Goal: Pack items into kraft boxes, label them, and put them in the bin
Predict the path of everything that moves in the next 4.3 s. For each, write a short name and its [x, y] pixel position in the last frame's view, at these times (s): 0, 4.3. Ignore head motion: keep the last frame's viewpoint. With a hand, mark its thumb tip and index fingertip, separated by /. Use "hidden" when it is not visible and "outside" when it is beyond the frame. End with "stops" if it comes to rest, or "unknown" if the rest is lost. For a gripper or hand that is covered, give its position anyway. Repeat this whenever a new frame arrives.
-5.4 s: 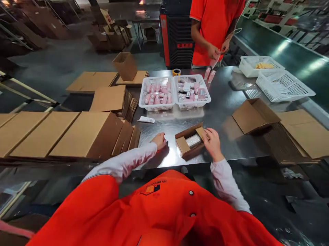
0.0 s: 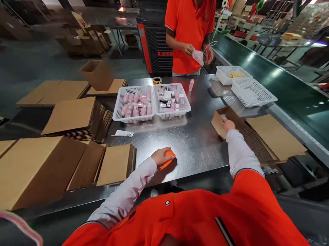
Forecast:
kraft box with long flaps: [226, 122] [183, 152]
orange tape dispenser: [167, 159] [193, 141]
left hand: [171, 158]/[170, 149] [185, 152]/[187, 140]
right hand: [223, 123]/[223, 124] [188, 132]/[185, 138]

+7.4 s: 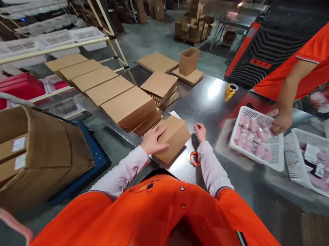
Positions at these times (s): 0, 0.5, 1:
kraft box with long flaps: [171, 139] [160, 129] [160, 129]
left hand: [166, 146]/[164, 129] [161, 144]/[163, 138] [167, 134]/[167, 132]
right hand: [194, 125]/[194, 125] [179, 124]/[180, 123] [181, 119]/[181, 120]

